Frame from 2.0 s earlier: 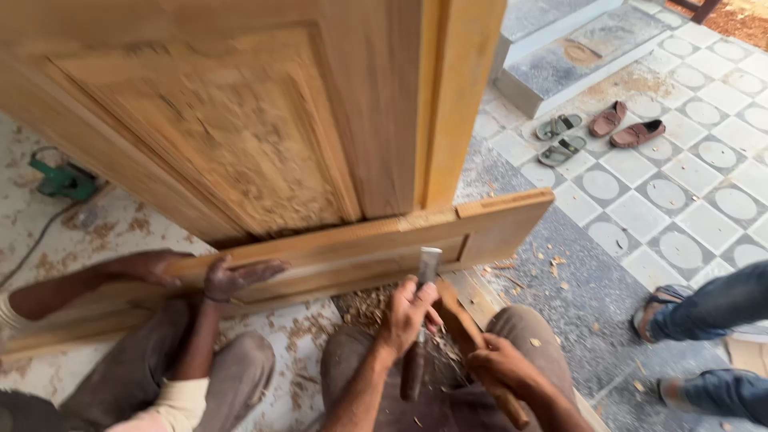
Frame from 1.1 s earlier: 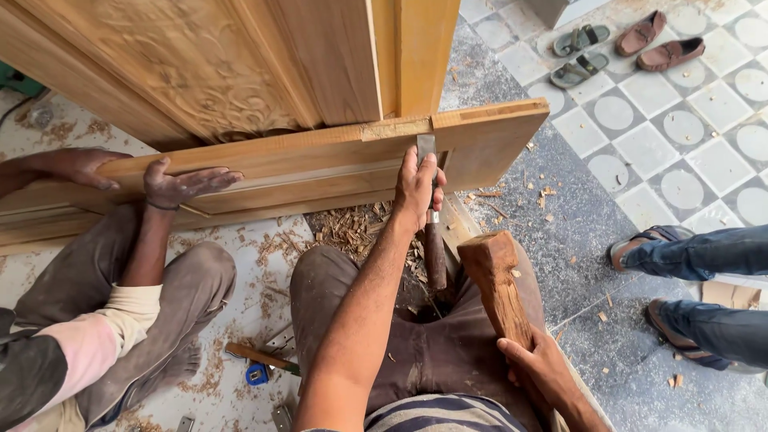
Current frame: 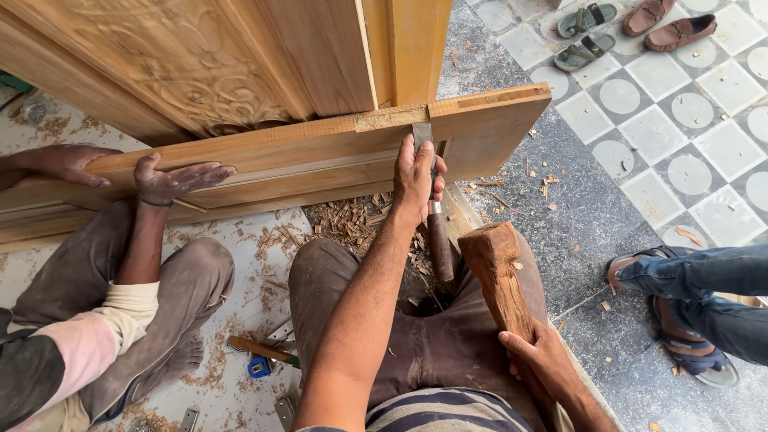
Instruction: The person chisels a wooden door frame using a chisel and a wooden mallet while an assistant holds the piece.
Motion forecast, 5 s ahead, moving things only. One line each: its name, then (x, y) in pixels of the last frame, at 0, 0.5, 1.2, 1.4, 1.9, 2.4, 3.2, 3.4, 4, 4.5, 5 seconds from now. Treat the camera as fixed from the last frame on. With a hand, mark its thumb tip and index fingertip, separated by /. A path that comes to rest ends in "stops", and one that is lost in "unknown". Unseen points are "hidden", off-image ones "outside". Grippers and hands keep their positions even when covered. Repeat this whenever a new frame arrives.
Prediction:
wood-handled chisel: (433, 205) (434, 205) (434, 207) (434, 205) (434, 203) (436, 201) (433, 206) (419, 211) (415, 210) stops
wooden mallet: (508, 299) (508, 297) (526, 321) (540, 315) (541, 315) (537, 278) (518, 319) (520, 327) (517, 331) (514, 331) (499, 319)
left hand: (427, 142)/(429, 142) (428, 142)/(430, 144) (429, 142)/(431, 145) (428, 140)/(432, 145) (426, 138)/(428, 144) (429, 137)/(431, 142) (427, 144)/(431, 146) (416, 150)/(420, 146) (406, 148)/(409, 145) stops
right hand: (503, 335)/(510, 336) (502, 333)/(510, 335) (537, 347)/(545, 309) (540, 342)/(550, 299) (543, 329)/(538, 292) (540, 295)/(541, 274) (519, 336)/(523, 300) (524, 346)/(530, 311) (518, 353)/(522, 318) (514, 350)/(520, 317) (505, 324)/(512, 303)

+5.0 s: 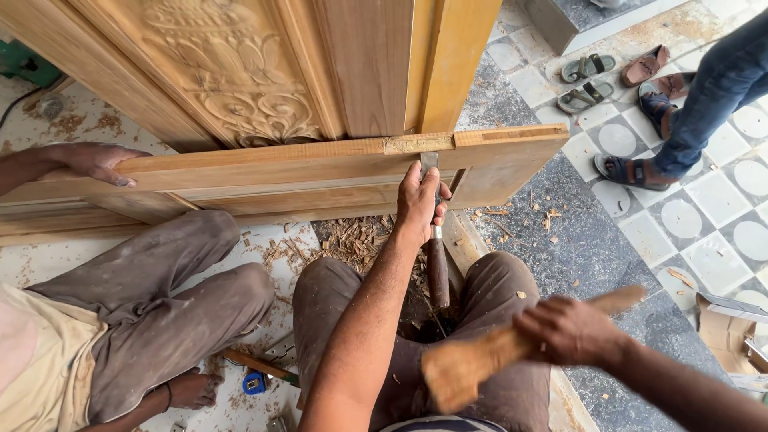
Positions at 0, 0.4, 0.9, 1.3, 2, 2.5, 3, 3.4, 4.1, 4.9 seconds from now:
wood-handled chisel: (434, 230) (439, 229) (443, 229) (422, 231) (420, 232) (425, 233) (425, 232) (425, 228) (423, 236) (410, 239)
wooden mallet: (514, 342) (519, 318) (510, 338) (513, 343) (514, 345) (496, 356) (496, 324) (499, 305) (499, 319) (490, 352)
left hand: (435, 168)/(437, 171) (438, 168)/(441, 171) (439, 169)/(441, 169) (421, 172)/(426, 167) (420, 171)/(424, 171) (424, 170)/(426, 173) (423, 170)/(425, 171) (425, 168)/(427, 171) (425, 174)/(426, 179) (411, 179)/(415, 171)
right hand: (520, 347)/(526, 327) (520, 344)/(521, 308) (509, 359)/(519, 330) (514, 365)/(522, 337) (513, 367)/(522, 341) (500, 369)/(505, 340) (499, 344)/(501, 308) (505, 332)/(504, 296) (496, 334)/(506, 309) (503, 377)/(515, 362)

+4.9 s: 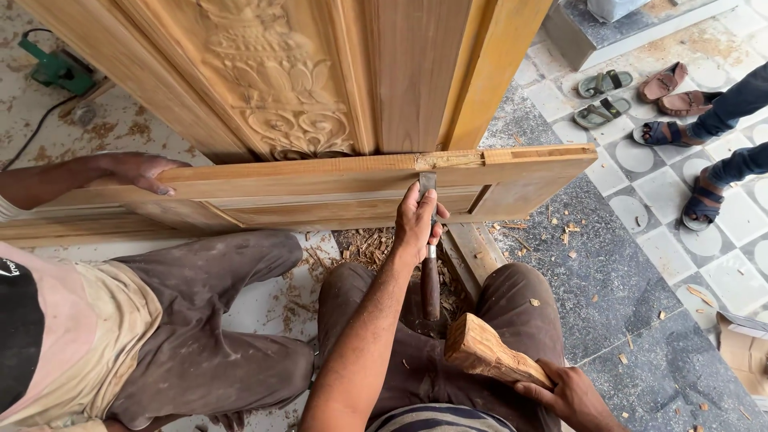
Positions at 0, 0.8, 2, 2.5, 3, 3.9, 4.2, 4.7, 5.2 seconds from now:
wooden mallet: (506, 362) (505, 362) (485, 345) (490, 321) (486, 327) (495, 364) stops
right hand: (519, 388)/(530, 373) (519, 387)/(530, 379) (499, 346)/(503, 317) (498, 342)/(493, 309) (491, 345)/(496, 315) (493, 383)/(510, 359) stops

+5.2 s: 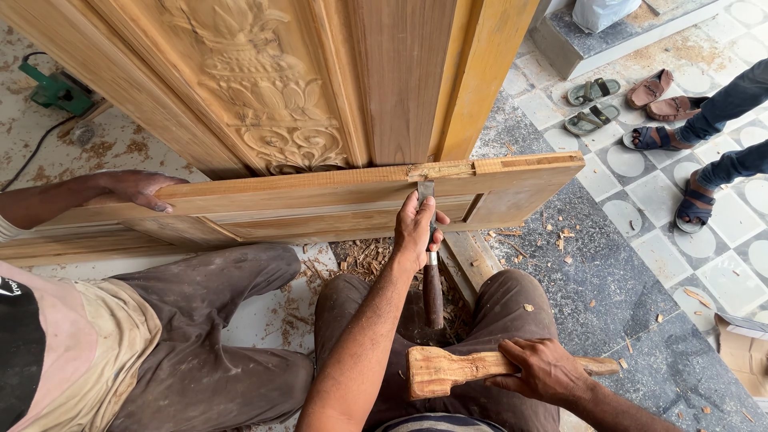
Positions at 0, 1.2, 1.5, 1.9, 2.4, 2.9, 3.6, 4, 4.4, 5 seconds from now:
wood-handled chisel: (431, 257) (445, 256) (439, 246) (435, 260) (430, 259) (431, 254) (430, 254) (438, 257) (442, 254) (444, 247)
wooden mallet: (494, 366) (501, 364) (467, 353) (495, 370) (498, 356) (497, 349) (505, 330) (505, 351) stops
left hand: (430, 198)/(435, 198) (438, 196)/(436, 192) (425, 192)/(425, 192) (434, 200)/(437, 195) (429, 197)/(433, 195) (432, 194)/(434, 194) (430, 193)/(433, 193) (440, 197)/(443, 198) (443, 195)/(445, 196) (445, 186)/(448, 192)
right hand: (491, 385)/(506, 359) (503, 381)/(513, 354) (490, 358)/(500, 333) (497, 387)/(507, 356) (501, 373)/(511, 342) (503, 359)/(503, 326) (509, 352)/(505, 317) (506, 369)/(513, 334) (519, 362)/(520, 324) (524, 358)/(521, 320)

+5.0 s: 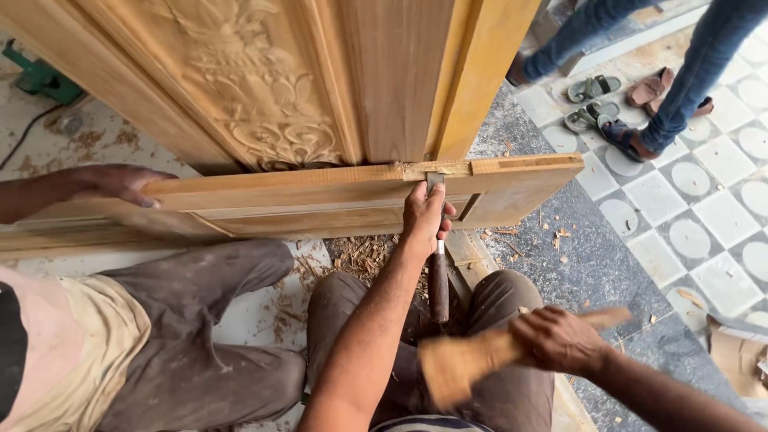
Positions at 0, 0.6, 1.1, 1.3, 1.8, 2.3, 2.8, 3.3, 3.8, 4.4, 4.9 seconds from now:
wood-handled chisel: (438, 247) (428, 247) (459, 248) (460, 249) (460, 244) (457, 246) (457, 244) (461, 251) (459, 253) (462, 249) (464, 244)
wooden mallet: (504, 348) (510, 342) (514, 355) (528, 337) (523, 349) (528, 334) (533, 324) (523, 356) (517, 365) (528, 335) (531, 324)
left hand: (439, 185)/(441, 191) (433, 188)/(437, 191) (454, 186)/(457, 192) (455, 186)/(456, 194) (456, 185)/(457, 193) (457, 184)/(456, 193) (457, 181)/(457, 189) (466, 193)/(469, 192) (460, 192)/(463, 195) (462, 187)/(463, 194) (461, 182)/(463, 188)
right hand: (518, 358)/(515, 319) (511, 361)/(522, 331) (521, 371)/(523, 333) (530, 359)/(530, 325) (540, 346)/(540, 321) (534, 347)/(533, 317) (535, 346)/(536, 311) (527, 376)/(531, 336) (524, 382)/(527, 345) (533, 355)/(534, 326) (534, 347)/(536, 314)

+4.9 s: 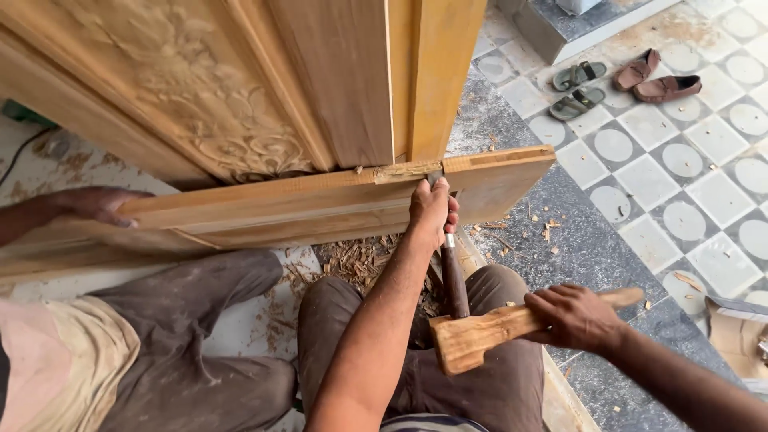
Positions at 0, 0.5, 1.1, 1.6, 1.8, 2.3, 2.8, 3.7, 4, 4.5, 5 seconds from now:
wood-handled chisel: (449, 242) (431, 249) (438, 242) (414, 241) (415, 242) (417, 237) (409, 249) (400, 247) (400, 244) (401, 212) (399, 310)
wooden mallet: (518, 322) (509, 348) (510, 335) (489, 344) (491, 340) (490, 338) (484, 340) (474, 320) (470, 342) (461, 342) (437, 325)
left hand: (444, 180)/(446, 187) (428, 190)/(433, 196) (432, 181)/(437, 190) (412, 182)/(416, 190) (412, 179)/(415, 187) (412, 177)/(416, 186) (400, 188)/(407, 195) (399, 184)/(404, 197) (398, 185)/(405, 199) (405, 193)/(405, 197) (402, 249)/(401, 253)
right hand: (521, 346)/(524, 311) (514, 367)/(518, 333) (515, 352)/(514, 316) (500, 353)/(500, 319) (501, 346)/(497, 315) (495, 341)/(499, 308) (484, 359)/(494, 325) (483, 343)/(479, 313) (492, 342)/(477, 309) (479, 371)/(483, 358) (431, 302)/(429, 304)

